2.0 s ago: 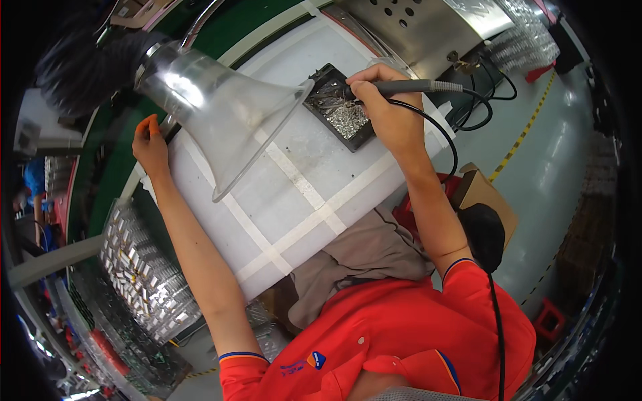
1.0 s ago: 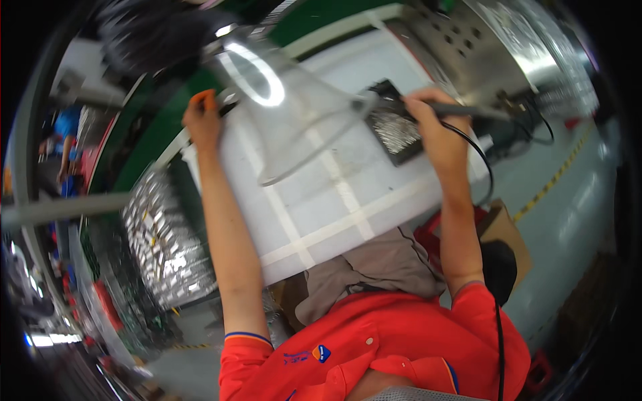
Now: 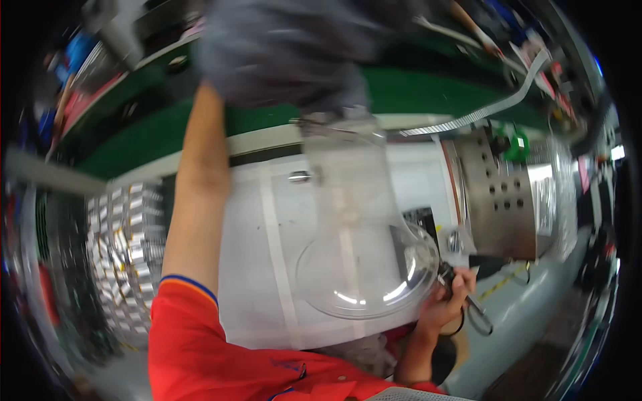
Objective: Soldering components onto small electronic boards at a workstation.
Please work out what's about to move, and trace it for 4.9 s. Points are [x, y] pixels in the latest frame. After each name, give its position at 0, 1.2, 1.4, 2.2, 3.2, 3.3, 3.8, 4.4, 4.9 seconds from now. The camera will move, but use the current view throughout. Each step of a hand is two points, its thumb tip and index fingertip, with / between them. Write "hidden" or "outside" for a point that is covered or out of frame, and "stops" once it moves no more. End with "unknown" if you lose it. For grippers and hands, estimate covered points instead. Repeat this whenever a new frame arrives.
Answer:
gray soldering iron with solder feeder: [454, 284] [451, 261] [452, 264] [459, 297] [456, 302] [452, 305] [392, 292] [393, 301] [394, 298]
small silver battery with yellow tape: hidden hidden hidden hidden [211, 298] [222, 299] [297, 282] [307, 273] [308, 273]
left hand: [239, 49]/[230, 36] [194, 282]/[179, 265] [119, 228]/[112, 224] [94, 214]/[93, 204] [216, 297]/[219, 285] [236, 297]/[238, 288] [304, 282]/[304, 277] [311, 278]/[314, 271] [313, 276]/[313, 272]
right hand: [463, 276]/[456, 272] [464, 260]/[458, 252] [465, 262]/[459, 254] [472, 302]/[465, 288] [467, 316]/[464, 292] [462, 320]/[461, 298] [391, 293]/[399, 283] [389, 298]/[398, 296] [393, 297]/[402, 293]

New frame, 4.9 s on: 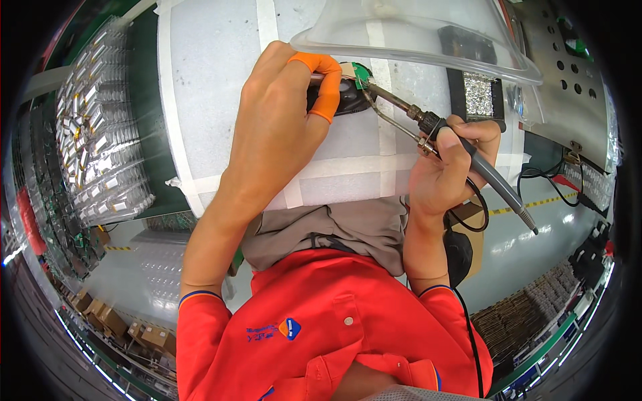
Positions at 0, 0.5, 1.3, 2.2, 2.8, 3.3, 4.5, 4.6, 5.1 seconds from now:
gray soldering iron with solder feeder: [448, 137] [447, 149] [544, 106] [526, 138] [464, 142] [447, 141] stops
small silver battery with yellow tape: [317, 78] [312, 77] [304, 76] [313, 72] [324, 73] hidden hidden hidden hidden
left hand: [325, 85]/[325, 74] [337, 82]/[334, 77] [333, 76]/[327, 69] [329, 78]/[327, 69] [333, 79]/[333, 68] [331, 82]/[335, 67] stops
right hand: [447, 134]/[461, 132] [440, 145]/[458, 142] [536, 86]/[537, 96] [524, 121]/[530, 130] [469, 143]/[484, 144] [444, 135]/[460, 137] stops

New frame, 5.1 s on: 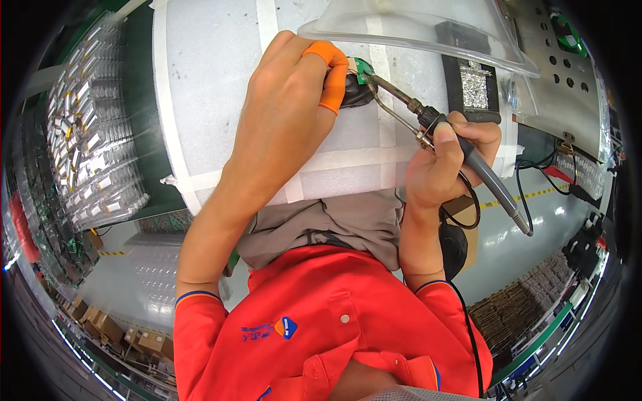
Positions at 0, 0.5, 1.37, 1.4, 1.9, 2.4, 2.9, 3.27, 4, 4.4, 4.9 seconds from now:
gray soldering iron with solder feeder: [447, 134] [446, 133] [445, 132] [445, 132] [445, 131] [457, 136] [466, 135] [463, 141] [476, 138] [490, 146] [509, 172]
black oval housing with green circuit board: [348, 84] [348, 84] [347, 84] [347, 84] [347, 84] [341, 88] outside hidden hidden hidden hidden
black oval housing with green circuit board: hidden hidden hidden hidden hidden hidden hidden hidden outside [291, 87] [291, 87]
left hand: [334, 73]/[339, 58] [332, 75]/[337, 62] [335, 74]/[334, 69] [335, 75]/[334, 69] [334, 74]/[335, 68] [318, 78]/[317, 76] unknown
right hand: [442, 128]/[460, 131] [439, 127]/[457, 132] [437, 124]/[456, 128] [438, 123]/[457, 128] [436, 122]/[455, 127] [460, 129]/[473, 136] [467, 129]/[473, 134] [467, 133]/[469, 139] [476, 128]/[483, 133] [499, 136]/[500, 140] [519, 175]/[517, 169]

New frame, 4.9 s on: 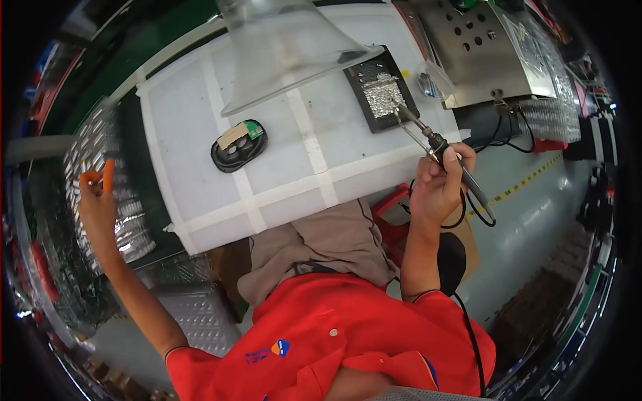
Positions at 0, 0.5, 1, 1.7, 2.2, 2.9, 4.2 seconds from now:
gray soldering iron with solder feeder: [445, 155] [431, 151] [349, 154] [323, 138] [326, 137] [324, 139] [361, 140]
black oval housing with green circuit board: [239, 145] [239, 145] [239, 145] [247, 142] [248, 143] [249, 142] [138, 43]
small silver battery with yellow tape: hidden [92, 197] [218, 156] [224, 146] [225, 145] [227, 144] hidden
left hand: [104, 181]/[97, 179] [97, 202]/[90, 187] [230, 151]/[228, 146] [237, 137]/[233, 133] [236, 138]/[233, 133] [235, 137]/[232, 132] [126, 40]/[114, 46]
right hand: [456, 153]/[453, 149] [447, 153]/[433, 139] [351, 151]/[358, 143] [315, 136]/[324, 128] [319, 135]/[329, 128] [318, 137]/[327, 129] [359, 141]/[373, 134]

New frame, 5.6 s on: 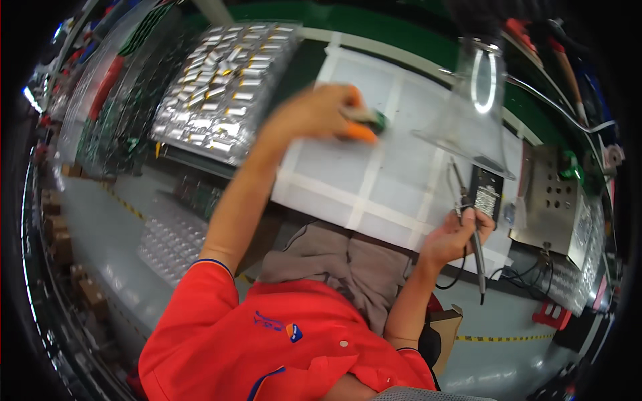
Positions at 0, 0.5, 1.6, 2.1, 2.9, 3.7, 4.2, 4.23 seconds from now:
gray soldering iron with solder feeder: [469, 219] [467, 214] [436, 192] [449, 197] stops
black oval housing with green circuit board: [363, 122] [387, 159] [387, 159] [387, 159] [393, 162] [390, 165] stops
small silver battery with yellow tape: hidden [213, 96] [381, 201] [372, 166] [377, 156] [383, 151] stops
left hand: [370, 132]/[354, 105] [218, 96]/[212, 88] [386, 217]/[391, 202] [385, 167]/[389, 160] [386, 154]/[388, 150] [391, 150]/[394, 143] stops
right hand: [473, 211]/[476, 214] [472, 208]/[474, 212] [406, 201]/[437, 178] [440, 194]/[451, 188] [442, 192]/[451, 195] stops

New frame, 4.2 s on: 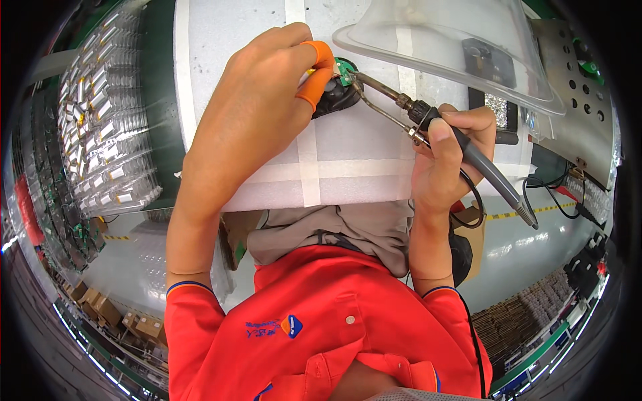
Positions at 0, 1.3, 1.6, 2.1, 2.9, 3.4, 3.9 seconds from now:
gray soldering iron with solder feeder: [441, 126] [461, 154] [476, 148] [476, 139] [485, 136] [456, 147] [445, 138]
black oval housing with green circuit board: hidden hidden hidden [178, 41] [375, 105] stops
small silver battery with yellow tape: hidden hidden hidden hidden hidden [235, 112] [305, 115]
right hand: [436, 121]/[451, 120] [460, 150]/[470, 138] [472, 138]/[476, 136] [477, 129]/[485, 130] [492, 129]/[497, 131] [455, 146]/[462, 133] [443, 139]/[448, 122]

